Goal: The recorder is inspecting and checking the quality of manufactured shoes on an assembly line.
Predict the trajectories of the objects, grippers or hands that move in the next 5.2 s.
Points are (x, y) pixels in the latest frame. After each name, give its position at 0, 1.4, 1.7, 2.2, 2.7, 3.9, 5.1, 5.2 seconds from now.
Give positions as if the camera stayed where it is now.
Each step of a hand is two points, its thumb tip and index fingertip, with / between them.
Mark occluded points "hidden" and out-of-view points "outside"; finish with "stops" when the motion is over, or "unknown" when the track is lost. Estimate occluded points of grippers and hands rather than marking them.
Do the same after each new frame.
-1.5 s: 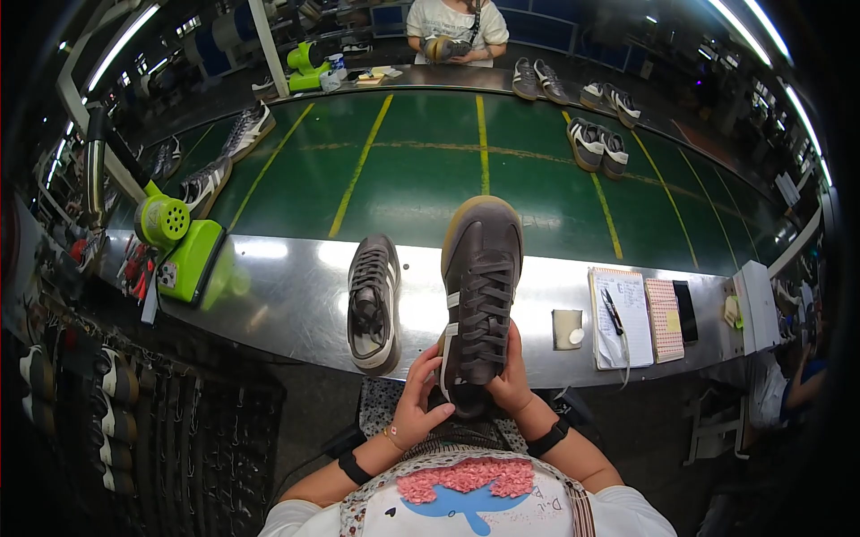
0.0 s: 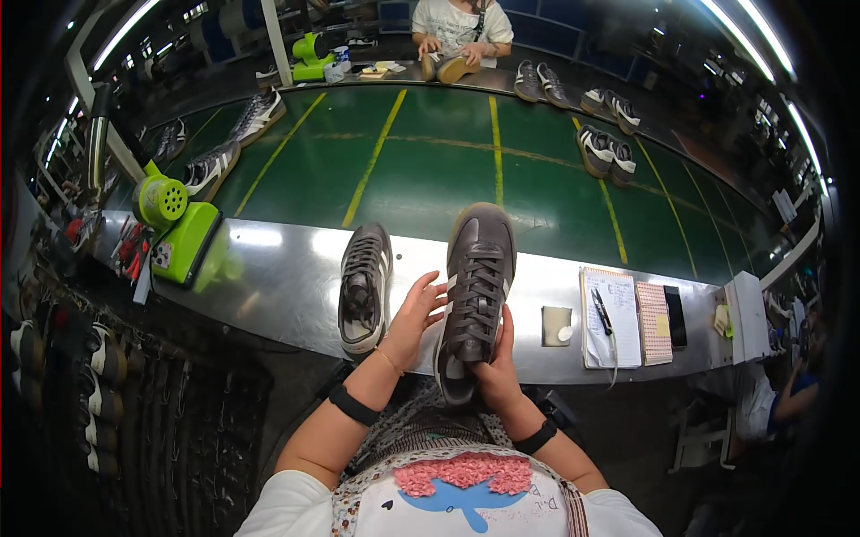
grey sneaker with white stripes: (474, 298) (459, 284) (455, 272) (459, 274) (448, 315) (577, 218) (629, 169) (629, 169)
grey sneaker with white stripes: (364, 290) (364, 290) (364, 290) (364, 290) (360, 288) (530, 271) (603, 158) (603, 158)
left hand: (427, 280)/(438, 272) (420, 292)/(472, 293) (415, 277)/(472, 279) (418, 282)/(470, 284) (333, 318)/(322, 289) (367, 304)/(366, 299) (354, 312)/(353, 305) (355, 309)/(357, 303)
right hand: (467, 361)/(502, 304) (485, 337)/(487, 319) (468, 359)/(466, 343) (470, 358)/(468, 340) (487, 353)/(487, 338) (648, 296)/(605, 252) (524, 343)/(516, 330) (511, 362)/(502, 350)

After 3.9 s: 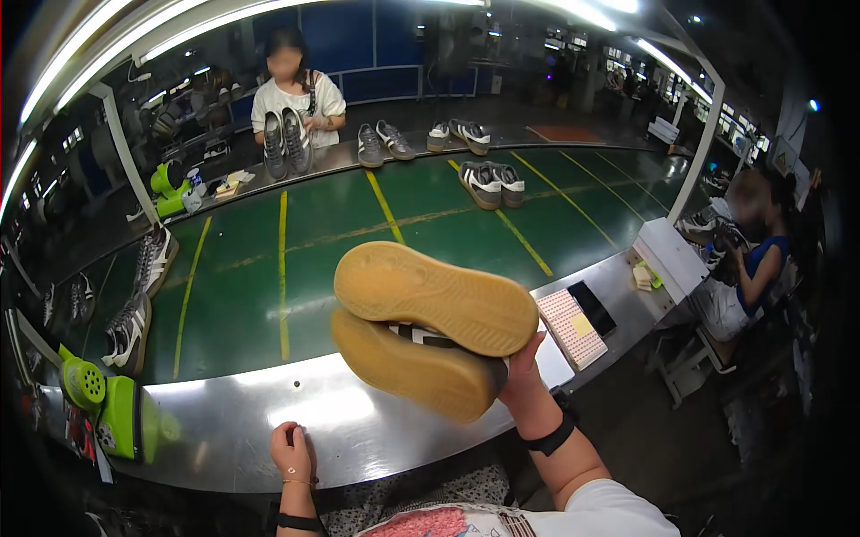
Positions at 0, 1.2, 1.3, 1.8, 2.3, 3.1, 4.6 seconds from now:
grey sneaker with white stripes: (435, 297) (493, 207) stops
grey sneaker with white stripes: (411, 365) (463, 209) stops
left hand: (296, 431)/(294, 427) (290, 442)/(286, 436) (289, 439)/(289, 433) (294, 440)/(298, 432) (294, 442)/(286, 428) (370, 451)/(366, 446) (375, 451)/(372, 449)
right hand: (539, 335)/(482, 309) (449, 414)/(437, 404) (444, 436)/(433, 427) (363, 454)/(364, 449) (357, 449)/(361, 446) (367, 429)/(367, 419) (368, 435)/(368, 431)

